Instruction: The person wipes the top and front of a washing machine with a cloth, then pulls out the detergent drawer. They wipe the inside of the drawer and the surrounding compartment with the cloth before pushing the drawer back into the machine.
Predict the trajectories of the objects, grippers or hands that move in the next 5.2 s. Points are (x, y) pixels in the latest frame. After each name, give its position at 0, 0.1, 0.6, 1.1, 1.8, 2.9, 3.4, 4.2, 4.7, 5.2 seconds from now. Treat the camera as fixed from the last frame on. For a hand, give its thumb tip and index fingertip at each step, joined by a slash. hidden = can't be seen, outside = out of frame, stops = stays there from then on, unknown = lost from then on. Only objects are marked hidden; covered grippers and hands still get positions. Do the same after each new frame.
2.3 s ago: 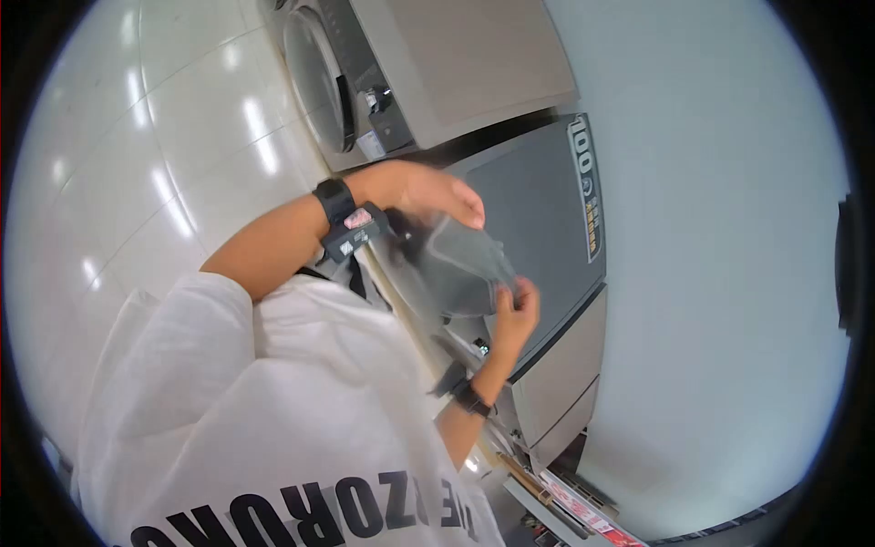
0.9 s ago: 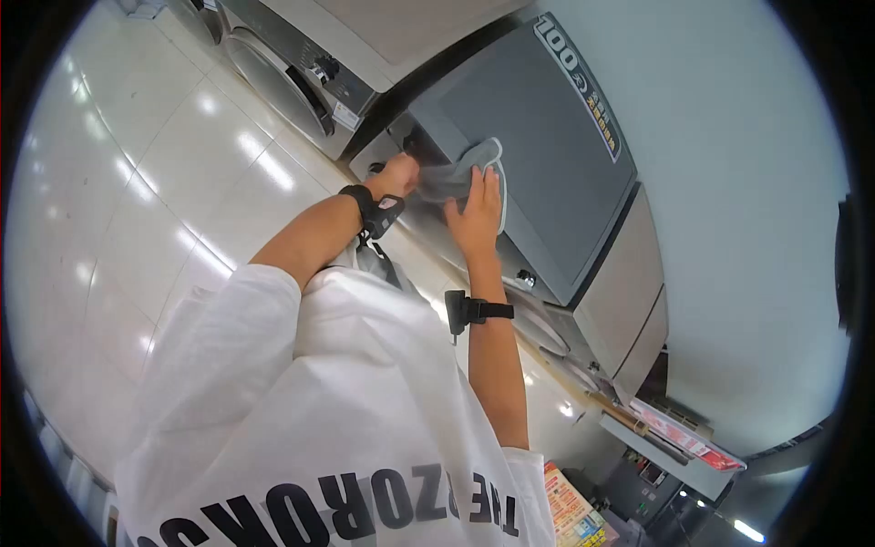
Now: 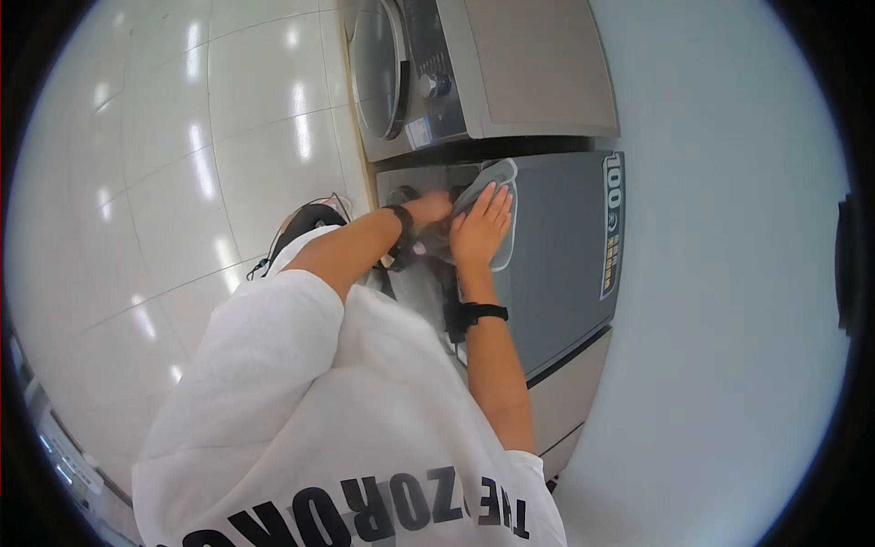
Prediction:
grey cleaning cloth: (487, 196) (487, 194) (482, 200) (447, 237) (427, 240) (435, 213) (433, 213) (458, 205) (452, 207) (458, 198)
white detergent drawer with grey front: (462, 185) (462, 185) (459, 196) (464, 203) (453, 208) (459, 199) stops
left hand: (445, 215)/(450, 213) (443, 213)/(452, 210) (447, 210)/(447, 208) (421, 206)/(433, 205) (397, 208)/(401, 207) (441, 180)/(442, 179) (439, 180)/(441, 178) (432, 204)/(436, 195) (434, 203)/(431, 196) (432, 201)/(426, 195)
right hand: (467, 214)/(494, 184) (464, 215)/(493, 183) (457, 221)/(480, 186) (438, 252)/(461, 234) (416, 259)/(438, 235) (414, 242)/(442, 218) (423, 242)/(440, 218) (439, 228)/(466, 207) (452, 222)/(465, 201) (454, 218)/(466, 202)

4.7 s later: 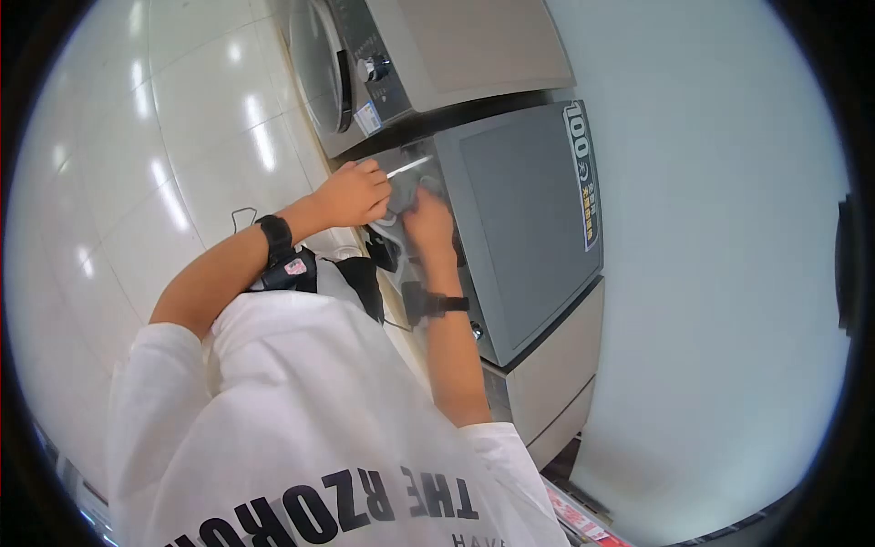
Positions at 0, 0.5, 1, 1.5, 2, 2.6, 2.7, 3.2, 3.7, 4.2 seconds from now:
grey cleaning cloth: (405, 201) (408, 190) (408, 192) (409, 207) (394, 239) (401, 228) stops
right hand: (409, 215)/(419, 190) (411, 211)/(420, 190) (417, 211)/(424, 187) (407, 233)/(413, 211) (402, 250)/(417, 244) (405, 216)/(416, 205) (403, 211)/(419, 201) (400, 213)/(418, 201) (408, 208)/(410, 208) (409, 209)/(412, 209)

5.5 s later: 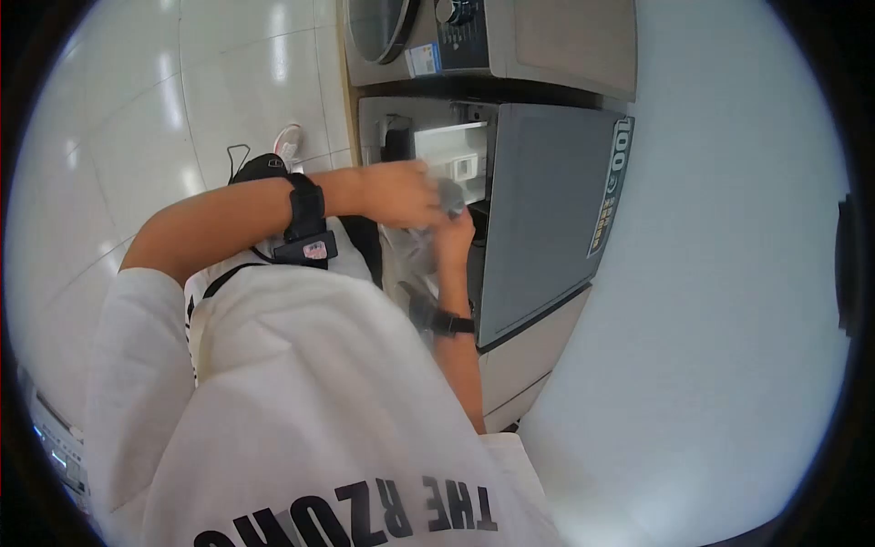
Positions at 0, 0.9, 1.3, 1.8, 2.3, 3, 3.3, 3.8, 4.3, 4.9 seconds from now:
grey cleaning cloth: (443, 205) (431, 175) (421, 149) (433, 184) (449, 210) (443, 176) (445, 179) (448, 178) (429, 198) (426, 208)
left hand: (413, 225)/(420, 214) (407, 214)/(420, 208) (403, 207)/(422, 200) (407, 228)/(420, 225) (411, 225)/(421, 222) (414, 221)/(425, 219) (413, 226)/(422, 221) (418, 216)/(427, 211) (413, 223)/(423, 217) (416, 214)/(427, 209)
right hand: (438, 206)/(445, 200) (440, 180)/(444, 157) (437, 157)/(435, 133) (435, 200)/(436, 177) (446, 228)/(457, 213) (436, 183)/(449, 158) (436, 188)/(444, 166) (436, 195)/(452, 174) (436, 200)/(451, 186) (437, 196)/(454, 174)

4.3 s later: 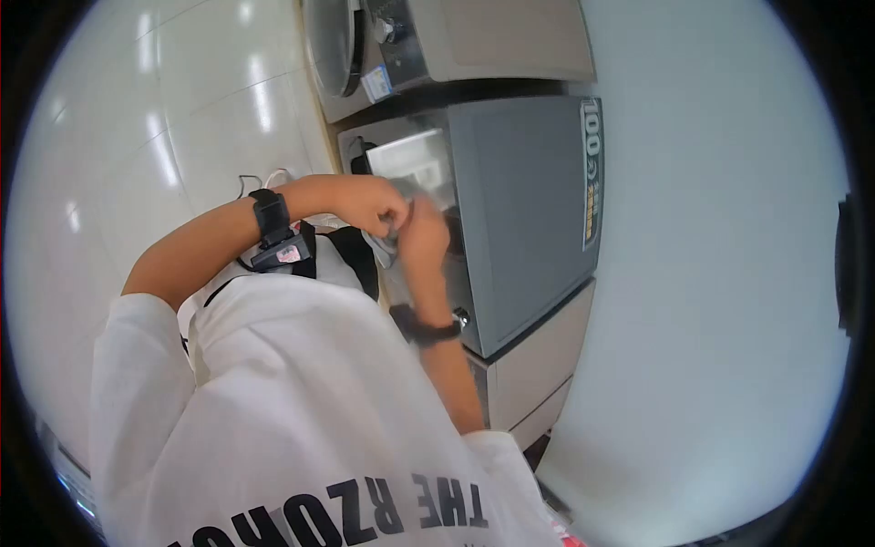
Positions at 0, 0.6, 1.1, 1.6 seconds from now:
grey cleaning cloth: (396, 208) (397, 219) (366, 229) (359, 212)
left hand: (383, 233)/(391, 226) (385, 224)/(394, 218) (349, 202)/(348, 199) (326, 197)/(331, 190)
right hand: (405, 210)/(418, 194) (407, 207)/(422, 184) (395, 248)/(402, 231) (350, 235)/(360, 199)

